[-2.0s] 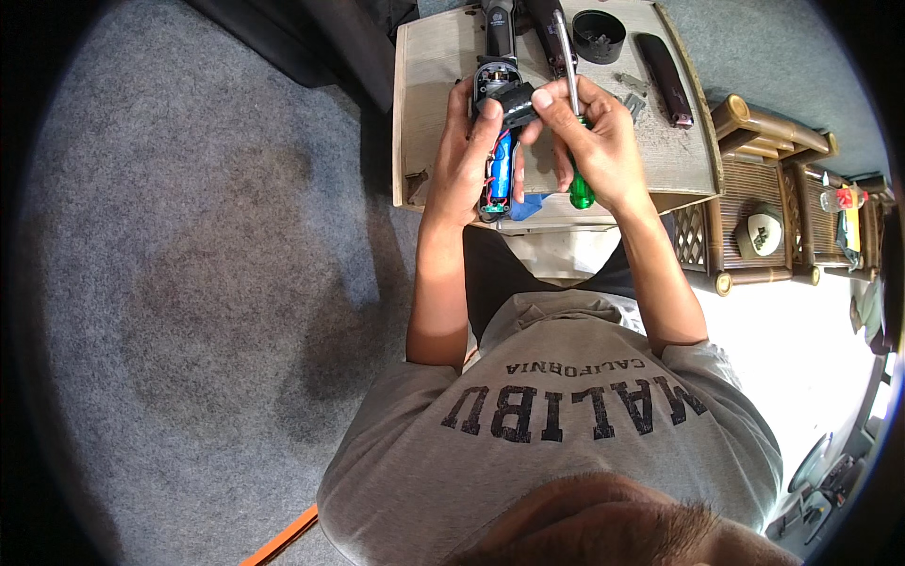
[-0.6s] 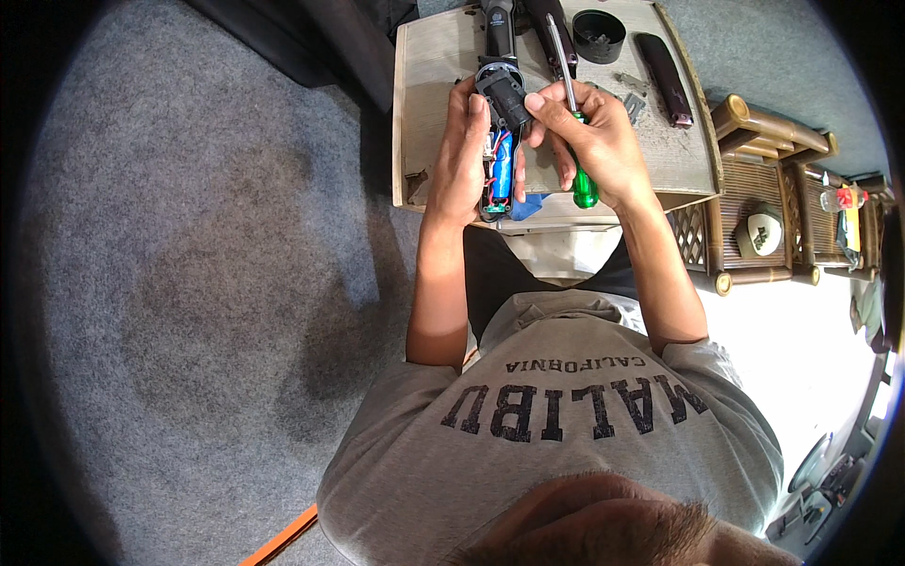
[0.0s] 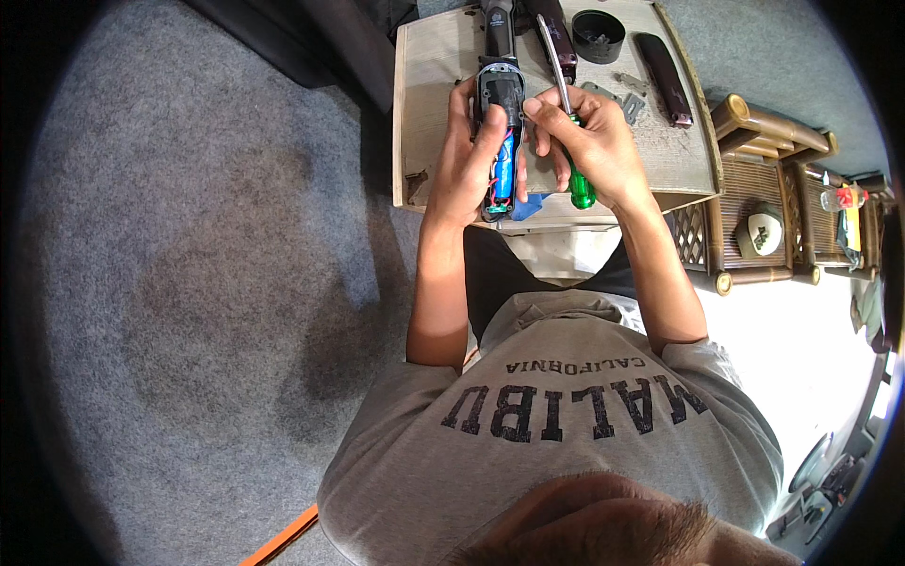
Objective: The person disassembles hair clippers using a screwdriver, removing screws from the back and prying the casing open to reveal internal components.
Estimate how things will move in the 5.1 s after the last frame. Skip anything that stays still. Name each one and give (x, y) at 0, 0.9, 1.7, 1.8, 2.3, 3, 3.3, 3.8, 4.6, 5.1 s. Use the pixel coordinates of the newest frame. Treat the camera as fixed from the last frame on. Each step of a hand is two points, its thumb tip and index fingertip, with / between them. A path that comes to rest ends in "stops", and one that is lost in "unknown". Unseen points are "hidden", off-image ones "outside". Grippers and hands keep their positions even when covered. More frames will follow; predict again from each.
opened hair clipper with blue battery: (502, 144) (502, 148) (503, 151) (504, 151) (503, 150) (508, 150) (510, 151) (481, 141) stops
black plastic motor cover: (501, 99) (502, 104) (505, 104) (507, 104) (505, 103) (511, 104) (514, 106) (471, 97) (486, 94) (474, 93)
green-handled screwdriver: (573, 127) (570, 126) (575, 124) (575, 122) (575, 123) (572, 127) (572, 127) (571, 123) (660, 72) (624, 101)
round black parts cup: (598, 37) (598, 37) (598, 37) (598, 37) (598, 37) (598, 37) (598, 37) (598, 37) (600, 33) (567, 90)
left hand: (482, 103)/(496, 84) (518, 118)/(497, 86) (523, 122)/(501, 87) (527, 124)/(503, 87) (518, 117)/(503, 87) (514, 120)/(506, 94) (515, 121)/(512, 101) (452, 94)/(497, 105) (479, 94)/(494, 105) (464, 90)/(500, 100)
right hand: (530, 109)/(530, 125) (528, 114)/(532, 124) (527, 105)/(532, 116) (528, 103)/(533, 113) (526, 103)/(535, 105) (522, 105)/(528, 96) (520, 107)/(528, 98) (535, 93)/(536, 121) (595, 50)/(620, 23) (573, 126)/(576, 53)

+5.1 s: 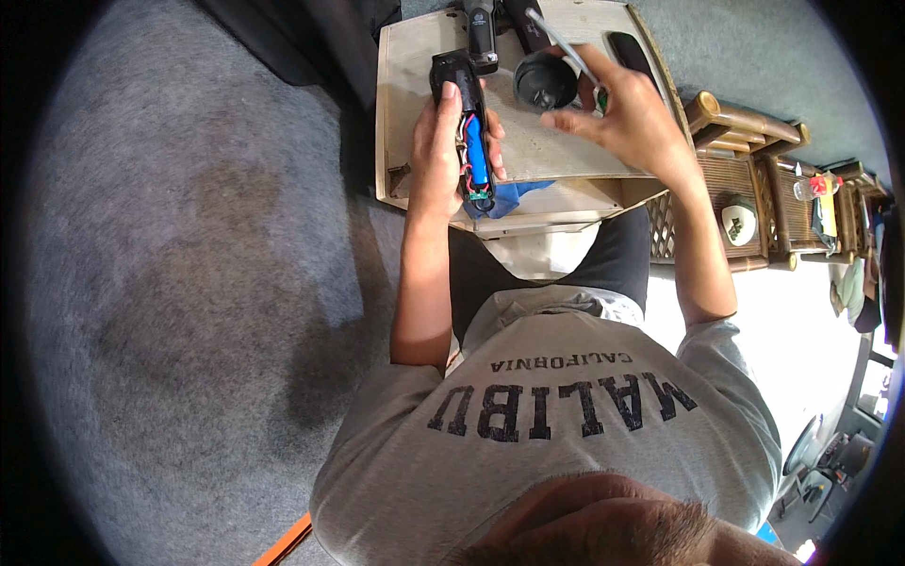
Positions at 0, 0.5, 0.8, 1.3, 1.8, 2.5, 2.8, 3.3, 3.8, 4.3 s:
black plastic motor cover: (457, 88) (456, 89) (458, 89) (467, 93) (467, 92) (478, 94) (480, 95) (474, 97) stops
green-handled screwdriver: (600, 93) (594, 118) (640, 134) (690, 132) (688, 88) (609, 68) (585, 66) (609, 83) (615, 78) (590, 89)
round black parts cup: (546, 83) (535, 108) stops
left hand: (448, 85)/(481, 96) (444, 83)/(479, 91) (447, 85)/(482, 92) (481, 95)/(494, 93) (481, 95)/(494, 92) (497, 103)/(493, 82) (499, 110)/(498, 93) (493, 110)/(494, 92) (484, 100)/(498, 94) (489, 113)/(493, 97)
right hand: (552, 118)/(554, 50) (557, 129)/(562, 72) (644, 116)/(632, 98) (707, 192)/(680, 83) (694, 130)/(666, 52) (569, 56)/(583, 91) (546, 65)/(566, 86) (565, 76)/(575, 105) (579, 65)/(580, 92) (554, 80)/(564, 94)

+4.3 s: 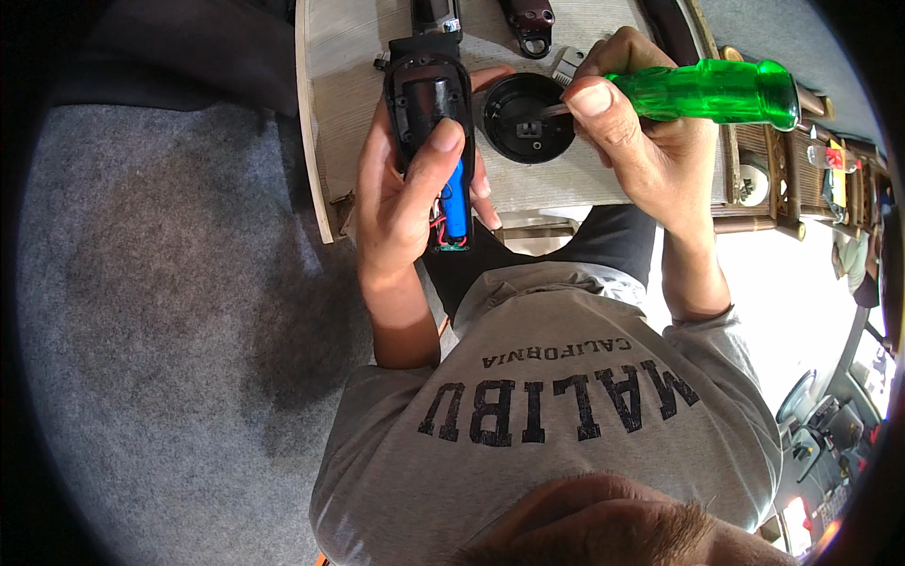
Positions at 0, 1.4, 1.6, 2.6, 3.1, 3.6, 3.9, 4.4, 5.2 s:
black plastic motor cover: (427, 102) (429, 89) (429, 89) (428, 89) (426, 87) (431, 85) (433, 83) (449, 88) (442, 90)
green-handled screwdriver: (622, 96) (650, 69) (643, 67) (664, 68) (708, 72) (742, 64) (771, 100) (714, 129) (625, 118)
left hand: (454, 130)/(462, 87) (438, 106)/(467, 80) (447, 115)/(458, 79) (443, 113)/(461, 81) (438, 110)/(461, 83) (429, 112)/(432, 53) (438, 113)/(433, 54) (482, 119)/(437, 49) unknown
right hand: (564, 83)/(574, 93) (589, 41)/(593, 73) (584, 42)/(587, 68) (604, 32)/(605, 72) (670, 27)/(628, 61) outside/(655, 47) (658, 17)/(654, 27) (655, 117)/(655, 66) (627, 128)/(616, 106)

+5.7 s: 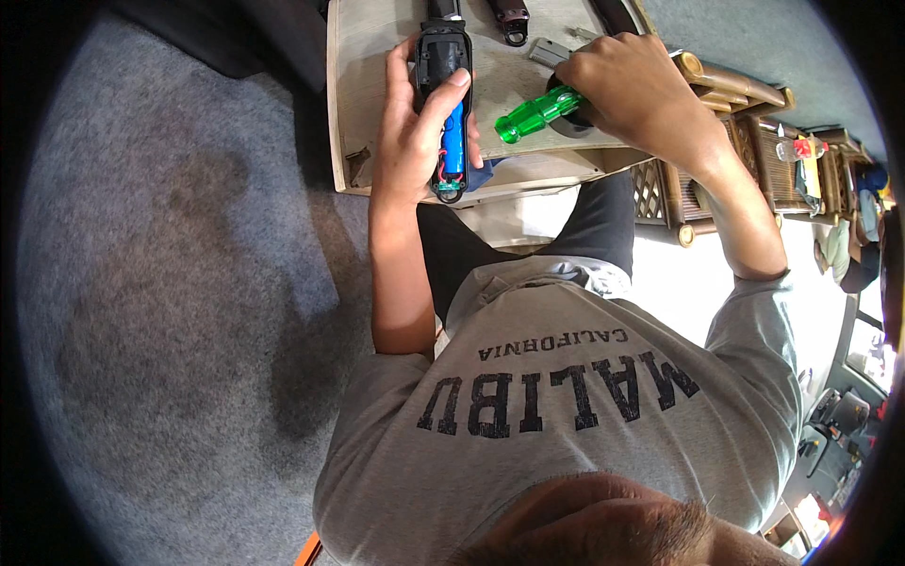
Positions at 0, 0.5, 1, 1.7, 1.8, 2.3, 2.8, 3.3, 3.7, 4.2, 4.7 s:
green-handled screwdriver: (571, 96) (566, 30) (518, 28) (490, 52) (491, 54) (504, 45) (505, 41) (507, 37) (507, 47) (511, 37) (513, 32)
left hand: (467, 77)/(437, 40) (448, 71)/(421, 43) (462, 83)/(436, 48) (459, 83)/(428, 37) (459, 84)/(428, 38) (456, 85)/(433, 45) (457, 84)/(435, 54) (456, 82)/(433, 53) (455, 85)/(436, 57) (458, 83)/(436, 52) (449, 80)/(439, 42)
right hand: (590, 91)/(579, 81) (562, 56)/(567, 39) (496, 55)/(500, 33) (472, 61)/(467, 29) (474, 63)/(467, 31) (482, 62)/(475, 34) (484, 63)/(473, 35) (482, 58)/(469, 36) (478, 68)/(469, 33) (481, 59)/(475, 37) (467, 57)/(472, 48)

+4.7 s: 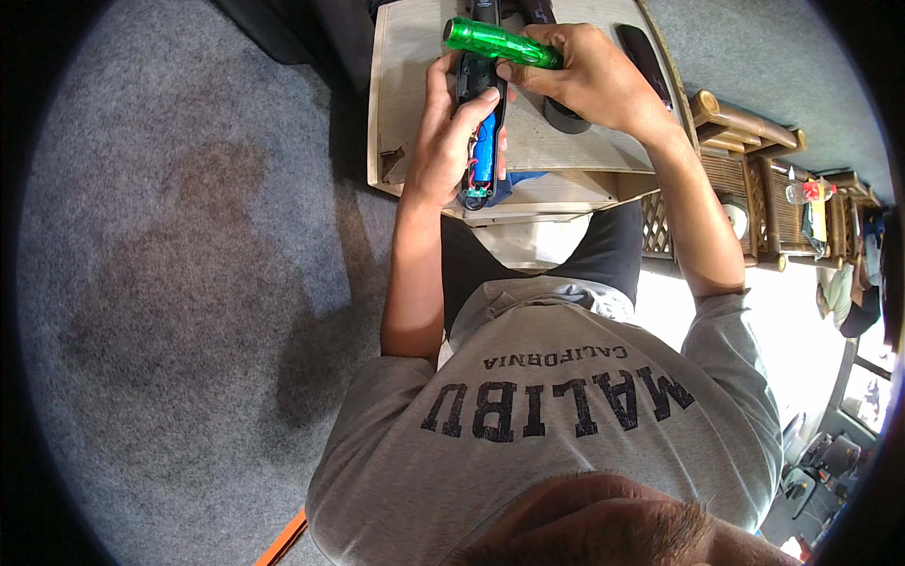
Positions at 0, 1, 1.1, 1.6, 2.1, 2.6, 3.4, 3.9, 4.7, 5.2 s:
green-handled screwdriver: (549, 58) (545, 62) (544, 63) (573, 47) (621, 34) (593, 36) (583, 35) (558, 33) stops
right hand: (506, 76)/(510, 68) (502, 83)/(510, 64) (502, 86)/(510, 66) (512, 59)/(531, 52) (631, 44)/(612, 15) (587, 36)/(572, 26) (567, 42)/(561, 28) (531, 54)/outside (517, 63)/(561, 9) (517, 60)/(564, 10)

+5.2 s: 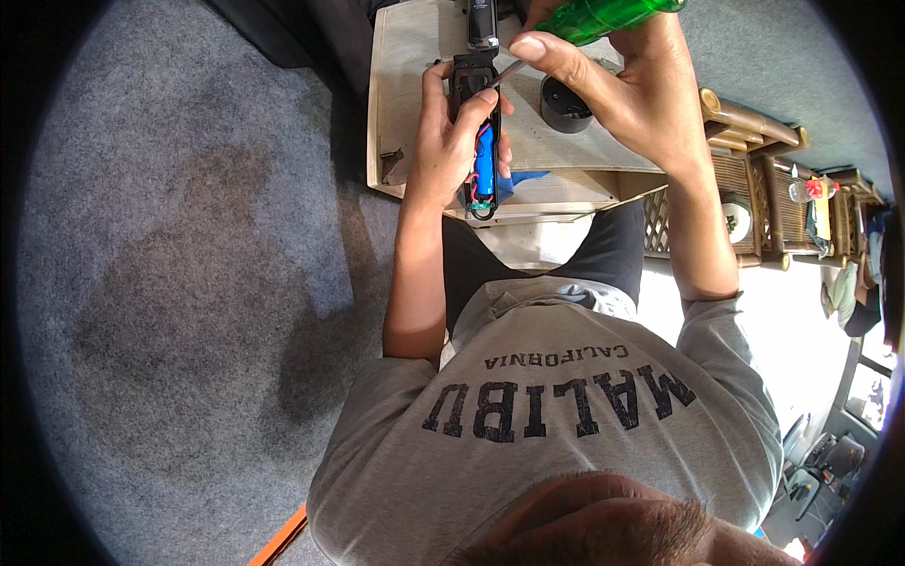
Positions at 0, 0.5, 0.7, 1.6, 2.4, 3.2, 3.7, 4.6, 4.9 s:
green-handled screwdriver: (554, 30) (553, 39) (549, 41) (549, 53) (554, 53) (552, 62) (539, 62) (538, 57) (543, 53)
right hand: (511, 59)/(557, 8) (509, 63)/(547, 25) (512, 63)/(536, 21) (531, 81)/(544, 9) (541, 50)/outside (551, 75)/(552, 9) (515, 83)/outside (578, 48)/outside (544, 80)/outside

